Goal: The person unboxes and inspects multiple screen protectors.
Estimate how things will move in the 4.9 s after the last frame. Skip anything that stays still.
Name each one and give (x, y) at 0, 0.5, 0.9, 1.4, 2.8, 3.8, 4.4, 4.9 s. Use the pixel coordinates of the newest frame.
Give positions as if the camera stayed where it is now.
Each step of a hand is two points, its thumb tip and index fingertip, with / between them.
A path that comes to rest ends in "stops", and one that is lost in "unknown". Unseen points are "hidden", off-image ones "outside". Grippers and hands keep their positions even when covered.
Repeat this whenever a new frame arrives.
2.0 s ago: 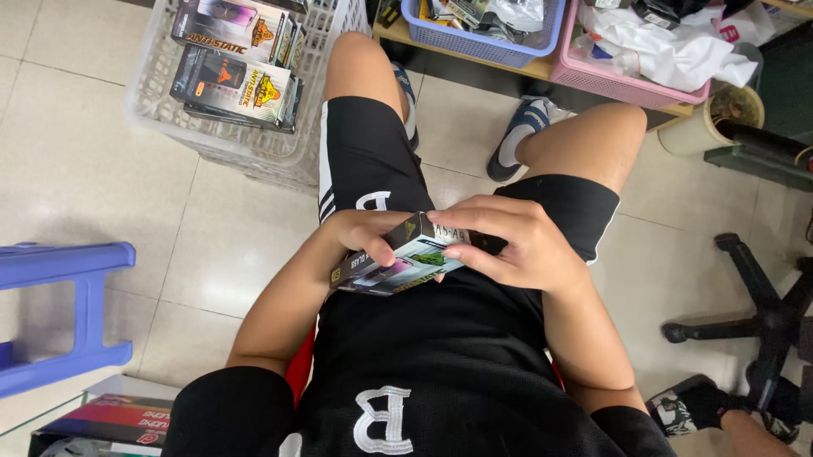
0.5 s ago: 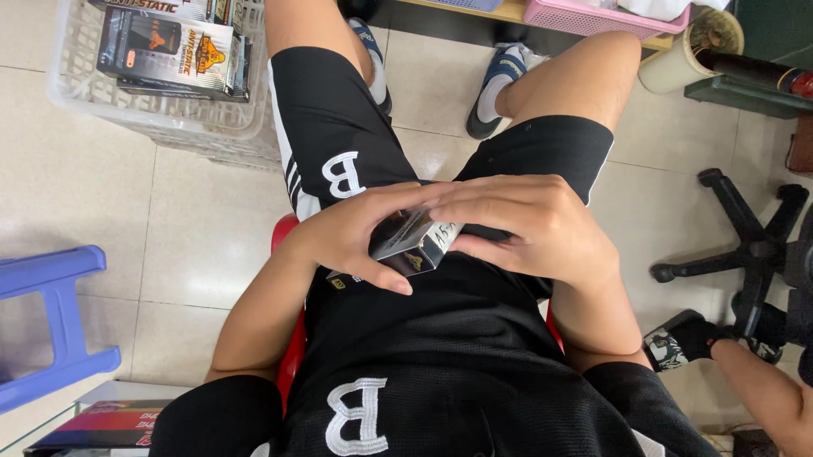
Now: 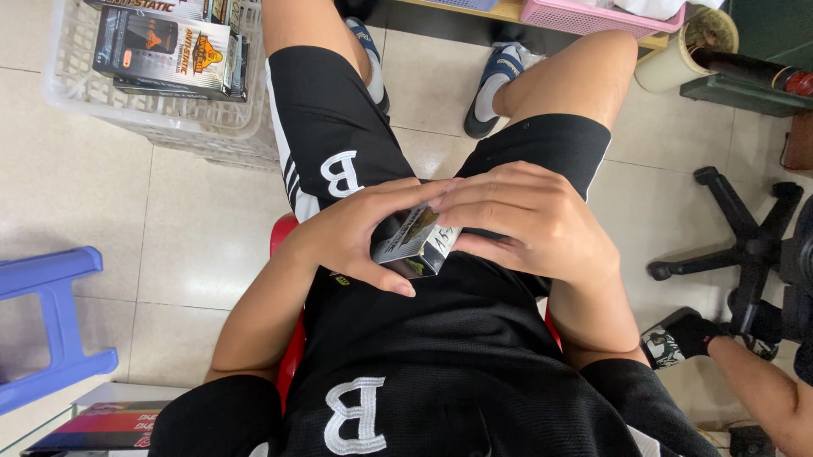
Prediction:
anti-static screen protector box: (409, 244) (415, 242) (408, 227) (407, 231) (389, 142) (359, 203) (351, 209) (342, 224)
stack of white-sleeved screen protectors: hidden hidden hidden hidden (495, 169) (534, 213) (552, 232) (552, 232)
white protector sleeve: hidden hidden hidden hidden hidden hidden (554, 202) (471, 244)
left hand: (408, 298)/(458, 179) (417, 295)/(445, 189) (411, 287)/(447, 166) (413, 289)/(448, 170) (436, 160)/(460, 116) (388, 250)/(360, 156) (403, 226)/(375, 151) (467, 278)/(528, 236)
right hand: (451, 244)/(447, 215) (457, 254)/(455, 222) (454, 243)/(466, 222) (451, 249)/(447, 219) (495, 161)/(459, 141) (567, 191)/(566, 178) (612, 170)/(609, 169) (505, 212)/(523, 196)

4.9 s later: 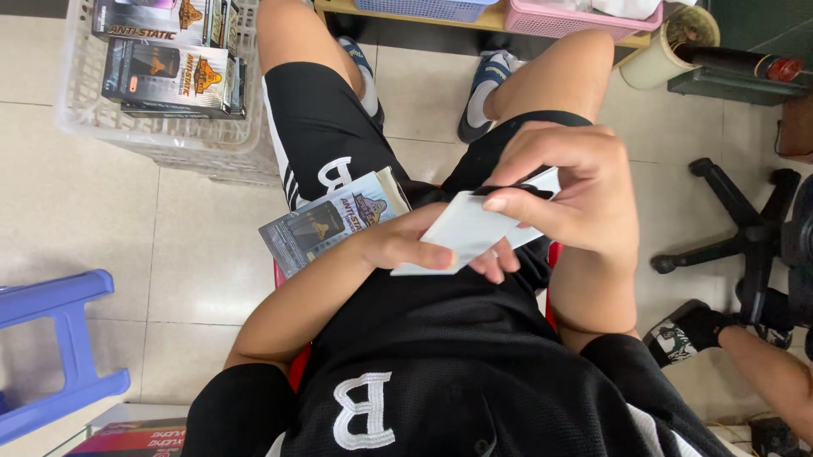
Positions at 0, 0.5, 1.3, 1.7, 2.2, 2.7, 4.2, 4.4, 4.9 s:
white protector sleeve: (457, 232) (450, 236) (433, 212) (400, 189) (315, 135) (336, 144) (431, 213) (440, 212) (442, 213)
black glass screen protector: (521, 189) (537, 177) (482, 203) (444, 197) (374, 154) (395, 161) (495, 216) (540, 192) (612, 178)
left hand: (454, 263)/(514, 224) (450, 259)/(505, 236) (430, 199)/(494, 217) (398, 196)/(485, 205) (316, 158)/(406, 136) (341, 163)/(405, 140) (445, 212)/(448, 202) (443, 214)/(446, 199) (448, 215)/(445, 192)
right hand: (487, 199)/(503, 183) (587, 132)/(597, 133) (513, 131)/(519, 137) (531, 165)/(503, 79) (385, 319)/(345, 263) (411, 313)/(363, 215) (508, 206)/(509, 175) (606, 164)/(627, 132) (725, 164)/(736, 160)

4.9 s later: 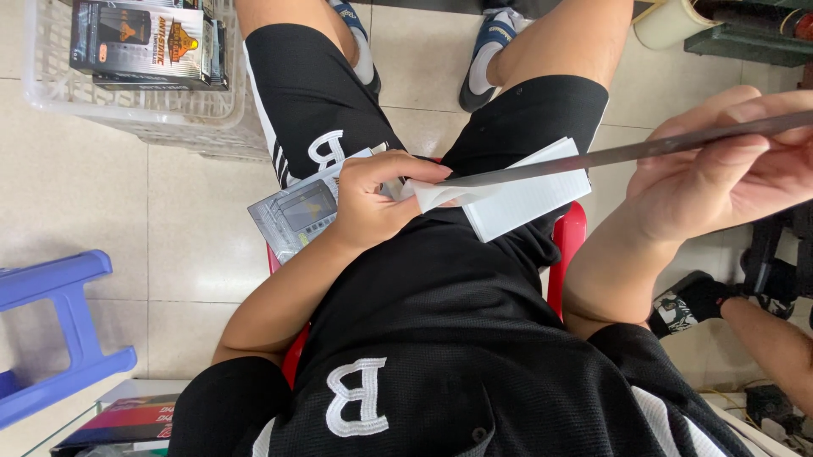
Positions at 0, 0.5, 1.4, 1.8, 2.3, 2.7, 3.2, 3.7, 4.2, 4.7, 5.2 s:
anti-static screen protector box: (309, 207) (309, 207) (309, 207) (334, 200) (331, 185) (330, 183) (336, 184) (354, 183) (362, 195) (312, 201) (312, 201)
white protector sleeve: (438, 194) (450, 200) (433, 191) (462, 140) (431, 162) (465, 171) (470, 165) hidden hidden hidden hidden
black glass screen protector: (622, 154) (576, 153) (439, 170) (482, 170) (527, 169) (558, 168) (556, 162) hidden hidden hidden hidden
white protector sleeve: hidden hidden hidden hidden hidden hidden hidden hidden (531, 178) (525, 191) (461, 177)
left hand: (445, 196)/(442, 172) (450, 206)/(450, 183) (430, 185)/(427, 170) (393, 233)/(382, 158) (375, 218)/(353, 131) (381, 209)/(366, 139) (386, 216)/(386, 140) (397, 217)/(389, 140) (403, 232)/(381, 131) (454, 212)/(454, 113) (474, 216)/(494, 191)
right hand: (750, 137)/(760, 132) (652, 138)/(738, 92) (465, 205)/(468, 174) (516, 142)/(532, 128) (495, 165)/(524, 157) (522, 167)/(554, 156) (521, 167)/(556, 153) (480, 190)/(469, 151) (531, 181)/(574, 118) (574, 143)/(601, 116) (514, 148)/(515, 140)

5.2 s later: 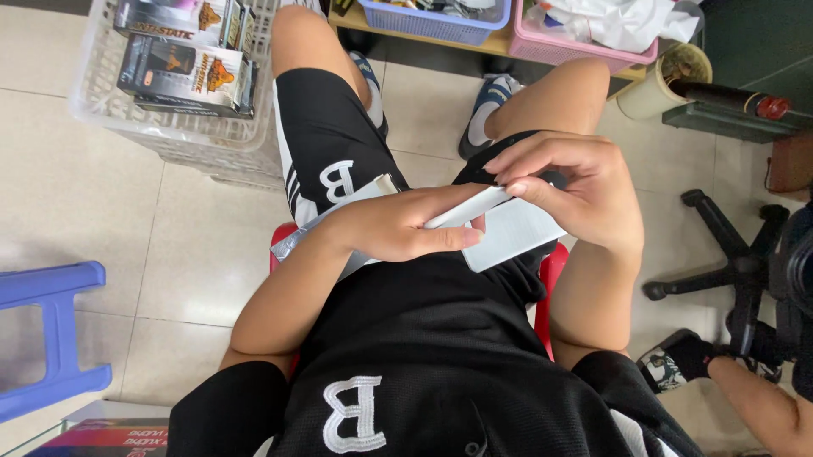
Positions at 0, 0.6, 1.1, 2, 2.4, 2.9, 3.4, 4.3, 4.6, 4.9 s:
white protector sleeve: (464, 209) (430, 205) (416, 234) (386, 286) (418, 285) (409, 302) (422, 240) (449, 224) stops
black glass screen protector: hidden (591, 210) (463, 219) (389, 172) (405, 183) (427, 210) (472, 198) (595, 199) (537, 183) (506, 185)
left hand: (475, 243)/(492, 223) (443, 218)/(473, 183) (414, 225)/(492, 220) (341, 160)/(403, 160) (346, 171)/(416, 162) (384, 171)/(459, 200) (418, 201)/(456, 218) (453, 235)/(445, 204) (453, 234)/(446, 204) (449, 227)/(443, 203)
right hand: (509, 186)/(510, 179) (746, 184)/(714, 181) (537, 183)/(484, 138) (407, 330)/(348, 260) (446, 283)/(370, 217) (501, 157)/(430, 108) (502, 162)/(501, 115) (681, 214)/(715, 172) (590, 170)/(661, 141) (532, 187)/(576, 158)

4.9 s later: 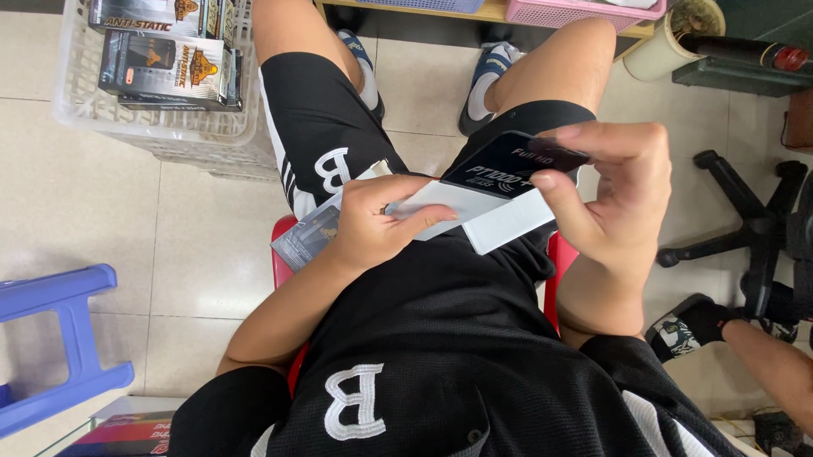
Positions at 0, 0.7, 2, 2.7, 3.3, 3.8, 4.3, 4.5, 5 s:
anti-static screen protector box: (318, 226) (369, 217) (386, 167) (383, 175) (385, 175) (384, 196) (361, 218) (335, 228) (346, 220)
white protector sleeve: (447, 207) (494, 164) (491, 145) (509, 140) (448, 164) hidden hidden hidden hidden
white protector sleeve: hidden hidden hidden hidden hidden (523, 197) (520, 188) (519, 185) (473, 228)
left hand: (450, 215)/(443, 189) (422, 239)/(415, 172) (403, 202)/(378, 102) (408, 207)/(397, 114) (412, 212)/(413, 118) (402, 230)/(404, 124) (400, 220)/(388, 149) (427, 211)/(421, 151) (460, 279)/(525, 212)
right hand: (536, 170)/(585, 136) (531, 164)/(543, 144) (543, 157)/(581, 145) (576, 140)/(617, 132) (501, 204)/(505, 134) (539, 196)/(571, 149) (561, 160)/(566, 146) (570, 156)/(573, 141) (523, 202)/(541, 175)

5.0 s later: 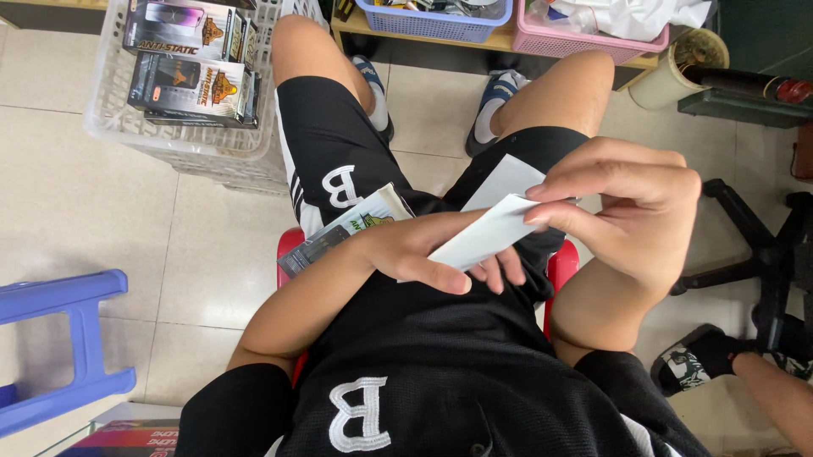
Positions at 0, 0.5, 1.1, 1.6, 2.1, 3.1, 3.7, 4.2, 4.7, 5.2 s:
white protector sleeve: (476, 239) (463, 259) (467, 259) (471, 250) (464, 252) (465, 253) (467, 251) (455, 251) (459, 204) (428, 208)
black glass screen protector: hidden hidden hidden hidden hidden hidden (508, 228) (555, 226) (503, 247) (464, 230)
left hand: (464, 287)/(527, 225) (469, 294)/(515, 245) (470, 298)/(514, 249) (467, 282)/(513, 245) (469, 281)/(506, 242) (460, 283)/(504, 243) (466, 281)/(502, 239) (455, 290)/(489, 245) (462, 227)/(492, 186) (416, 236)/(496, 205)
right hand: (524, 215)/(542, 190) (524, 237)/(526, 222) (539, 235)/(537, 227) (528, 225)/(530, 214) (525, 235)/(530, 218) (530, 236)/(523, 222) (516, 234)/(530, 216) (612, 215)/(626, 204) (546, 220)/(557, 209) (510, 189)/(504, 151)

